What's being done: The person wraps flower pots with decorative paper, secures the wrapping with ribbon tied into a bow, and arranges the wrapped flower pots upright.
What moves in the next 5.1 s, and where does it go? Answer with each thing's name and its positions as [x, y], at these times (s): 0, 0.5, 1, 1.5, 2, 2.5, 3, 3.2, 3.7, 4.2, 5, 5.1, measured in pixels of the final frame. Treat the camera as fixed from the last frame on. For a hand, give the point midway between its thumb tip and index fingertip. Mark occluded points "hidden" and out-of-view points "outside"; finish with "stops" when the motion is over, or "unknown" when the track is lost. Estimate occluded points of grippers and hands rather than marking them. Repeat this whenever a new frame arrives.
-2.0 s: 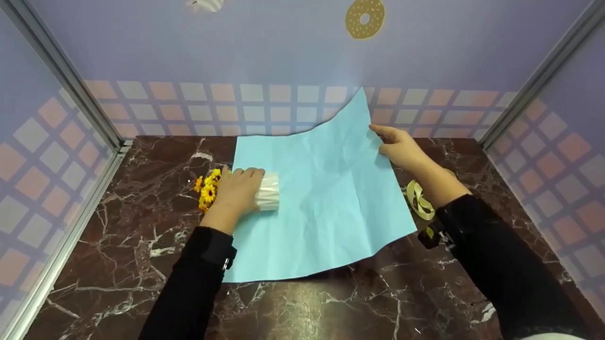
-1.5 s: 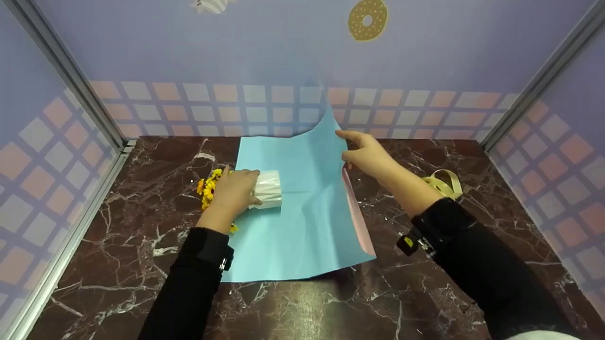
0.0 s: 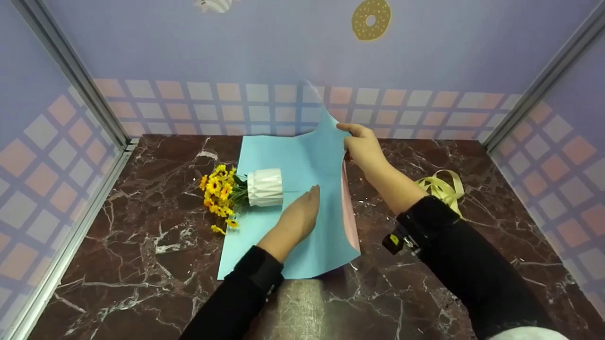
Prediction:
white pot of yellow flowers: [240, 191] [240, 191] [240, 191] [240, 191] [240, 191] [240, 191] [240, 191] [240, 191] [237, 192] [236, 188] [247, 168] [250, 165]
pink and blue wrapping paper: [304, 189] [306, 198] [305, 187] [315, 197] [302, 208] [289, 212] [287, 214] [287, 214] [283, 210] [278, 213] [277, 211] [276, 209]
left hand: [311, 193] [334, 204] [333, 203] [299, 211] [281, 230] [258, 243] [249, 247] [251, 247] [244, 247] [238, 205] [264, 181] [263, 181]
right hand: [339, 131] [342, 133] [332, 136] [307, 139] [274, 169] [261, 181] [265, 182] [266, 181] [265, 181] [265, 181] [270, 176] [271, 175]

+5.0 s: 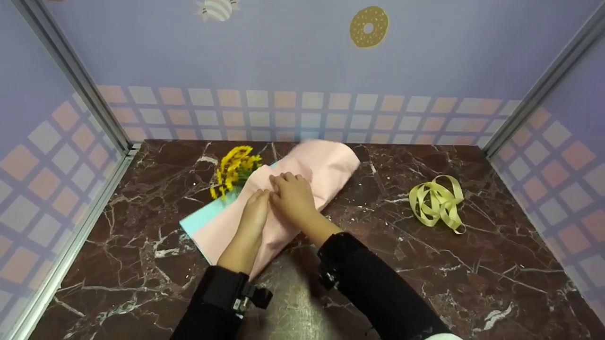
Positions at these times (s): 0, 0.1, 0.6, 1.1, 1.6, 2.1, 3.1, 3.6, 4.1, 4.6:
white pot of yellow flowers: [246, 173] [249, 169] [272, 158] [329, 162] stops
pink and blue wrapping paper: [276, 215] [274, 213] [274, 208] [280, 205] [282, 206] [282, 206] [337, 208] [335, 210] [337, 212] [335, 215]
left hand: [263, 186] [262, 185] [266, 178] [272, 181] [269, 177] [274, 179] [325, 179] [325, 181] [322, 180] [317, 184]
right hand: [269, 181] [270, 179] [277, 179] [286, 177] [288, 178] [284, 178] [341, 181] [334, 180] [332, 180] [327, 185]

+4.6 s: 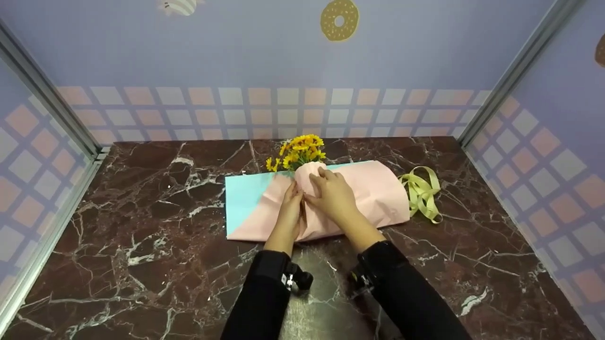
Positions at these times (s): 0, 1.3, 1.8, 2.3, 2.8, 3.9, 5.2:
pink and blue wrapping paper: [314, 212] [300, 210] stops
left hand: [295, 181] [256, 184] [238, 218] [237, 224] [233, 215] unknown

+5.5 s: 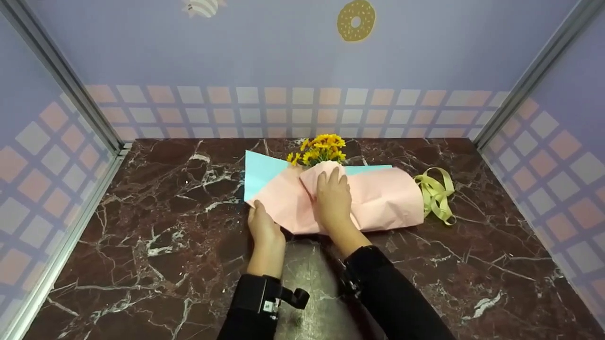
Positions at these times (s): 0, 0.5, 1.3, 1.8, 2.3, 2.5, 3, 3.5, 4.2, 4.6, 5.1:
pink and blue wrapping paper: [311, 204] [349, 202] [359, 205] [360, 205] [331, 213] [332, 212] [335, 207] [334, 204] [334, 202] [336, 199] [330, 198]
left hand: [252, 196] [266, 187] [283, 184] [294, 178] [304, 176] [309, 178] [320, 179] [298, 202] [292, 206] [291, 195] [299, 190]
right hand: [317, 182] [312, 181] [309, 182] [309, 182] [312, 178] [319, 168] [322, 172] [324, 176] [334, 177] [337, 179] [337, 181]

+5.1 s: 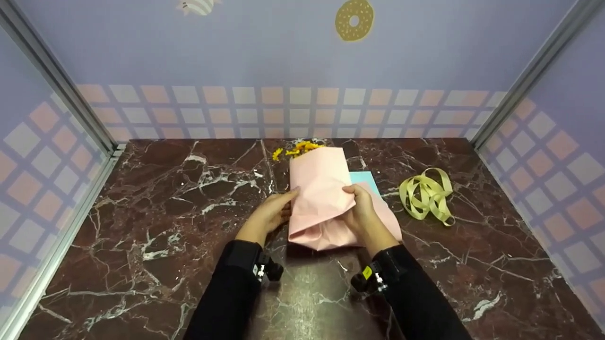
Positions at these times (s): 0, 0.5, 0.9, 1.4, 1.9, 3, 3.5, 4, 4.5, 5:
pink and blue wrapping paper: [329, 199] [330, 200] [331, 202] [332, 204] [333, 204] [333, 203] [342, 201] [344, 203] [346, 203] [317, 209]
left hand: [298, 191] [308, 193] [310, 193] [307, 194] [307, 194] [309, 194] [303, 189] [306, 193] stops
right hand: [335, 182] [337, 186] [341, 189] [350, 209] [331, 220] [300, 249] [287, 177] [301, 173] [313, 173] [315, 169]

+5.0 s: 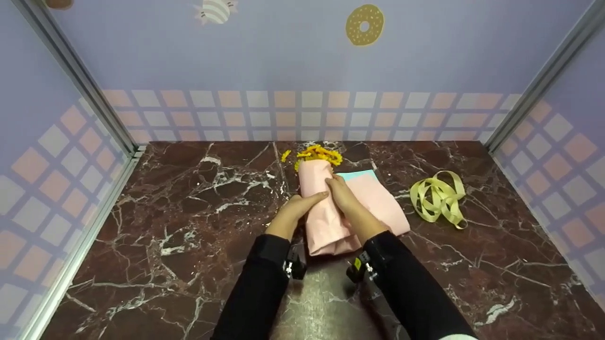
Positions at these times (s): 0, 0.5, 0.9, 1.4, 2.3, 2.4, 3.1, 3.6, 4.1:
white pot of yellow flowers: [317, 156] [318, 156] [318, 156] [318, 158] [326, 161] stops
pink and blue wrapping paper: [327, 210] [325, 210] [328, 211] [328, 211] [332, 215] [333, 215] [337, 215] stops
right hand: [326, 171] [331, 176] [330, 181] [325, 185] [332, 194] [336, 192] [348, 200] [341, 205] [372, 203]

